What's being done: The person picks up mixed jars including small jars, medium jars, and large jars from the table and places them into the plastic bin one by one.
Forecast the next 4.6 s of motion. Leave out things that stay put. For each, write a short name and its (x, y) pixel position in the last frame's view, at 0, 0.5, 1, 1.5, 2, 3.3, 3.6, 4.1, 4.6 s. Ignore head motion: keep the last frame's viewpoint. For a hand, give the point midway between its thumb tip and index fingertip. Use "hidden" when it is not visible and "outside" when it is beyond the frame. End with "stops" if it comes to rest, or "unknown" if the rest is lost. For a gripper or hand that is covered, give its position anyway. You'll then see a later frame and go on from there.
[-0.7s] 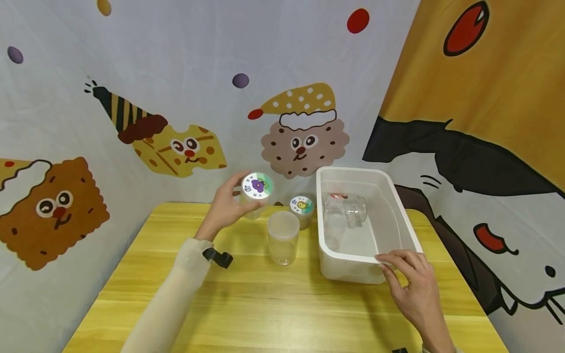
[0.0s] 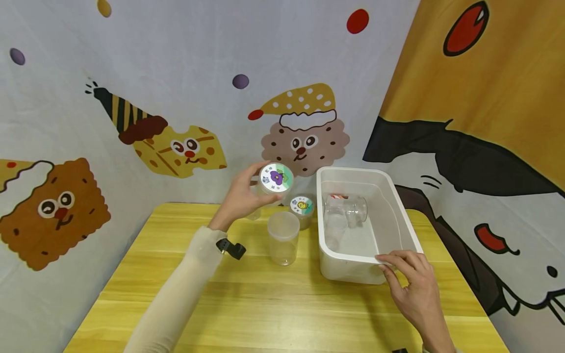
clear jar with purple grape lid: (274, 183) (290, 179) (307, 177) (325, 176) (346, 175) (352, 197) stops
left hand: (277, 180) (293, 176) (312, 175) (330, 175) (351, 173) (336, 167) (325, 166) (304, 164) (286, 179)

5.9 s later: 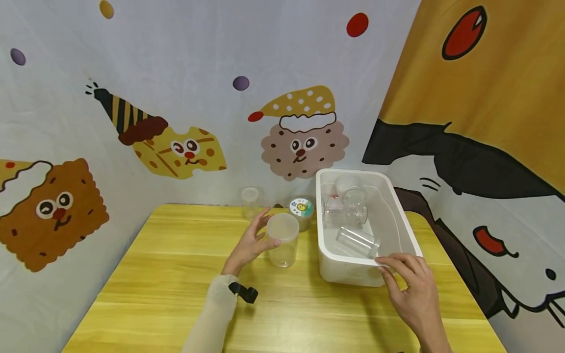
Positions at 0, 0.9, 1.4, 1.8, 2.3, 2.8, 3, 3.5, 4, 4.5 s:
large clear jar with translucent lid: (282, 240) (282, 241) (279, 239) (277, 235) (279, 228) (287, 220) (292, 216) (302, 206) (309, 193) (327, 181)
left hand: (276, 224) (282, 233) (280, 231) (278, 227) (280, 221) (288, 213) (292, 210) (302, 200) (309, 187) (329, 177)

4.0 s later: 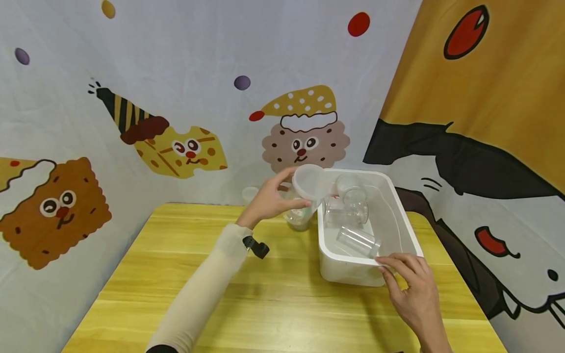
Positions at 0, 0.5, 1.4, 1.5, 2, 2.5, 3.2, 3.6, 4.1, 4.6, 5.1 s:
large clear jar with translucent lid: (307, 193) (325, 182) (368, 183) (371, 184) (350, 237) stops
left hand: (310, 186) (329, 177) (375, 179) (376, 181) (368, 183) (348, 178) (311, 168) (296, 164) (278, 169) (265, 178) (252, 184)

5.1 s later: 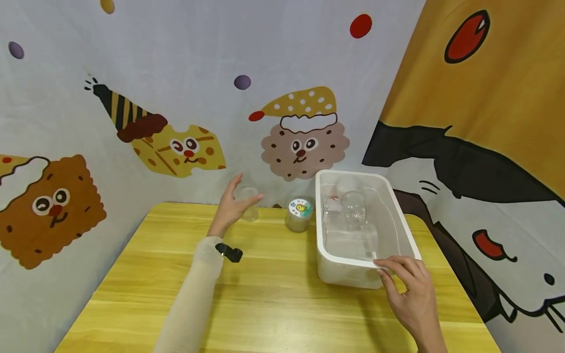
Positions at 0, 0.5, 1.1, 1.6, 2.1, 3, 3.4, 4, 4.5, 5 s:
small clear jar with translucent lid: (250, 204) (250, 204) (250, 203) (249, 204) (249, 203) (254, 199) (259, 195) (268, 193) (280, 190) (295, 190)
left hand: (251, 184) (248, 188) (249, 193) (252, 196) (251, 196) (256, 192) (263, 190) (271, 186) (284, 186) (303, 185)

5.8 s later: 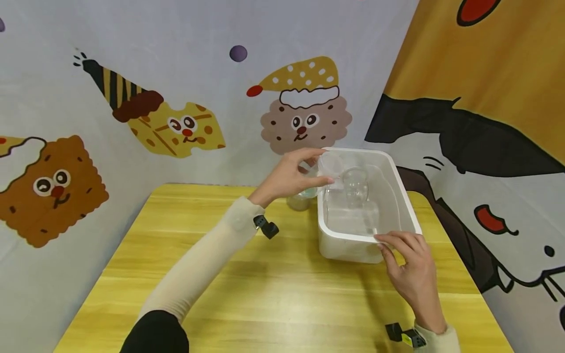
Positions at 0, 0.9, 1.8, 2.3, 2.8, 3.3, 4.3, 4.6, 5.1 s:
small clear jar with translucent lid: (325, 169) (364, 180) (351, 227) stops
left hand: (332, 167) (371, 183) (343, 159) (327, 159) (304, 163) (292, 170) (293, 183) (295, 186) (299, 189)

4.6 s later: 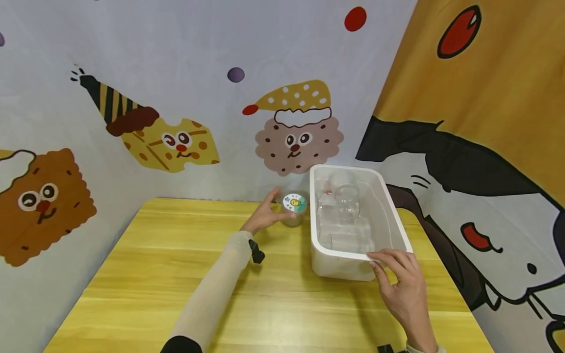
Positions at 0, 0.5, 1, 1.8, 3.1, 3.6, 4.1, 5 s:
clear jar with yellow and teal lid: (293, 209) (294, 209) (295, 209) (294, 210) (297, 204) (297, 199) (309, 198) (341, 197)
left hand: (288, 201) (292, 204) (294, 206) (293, 205) (290, 195) (291, 189) (300, 186) (333, 185)

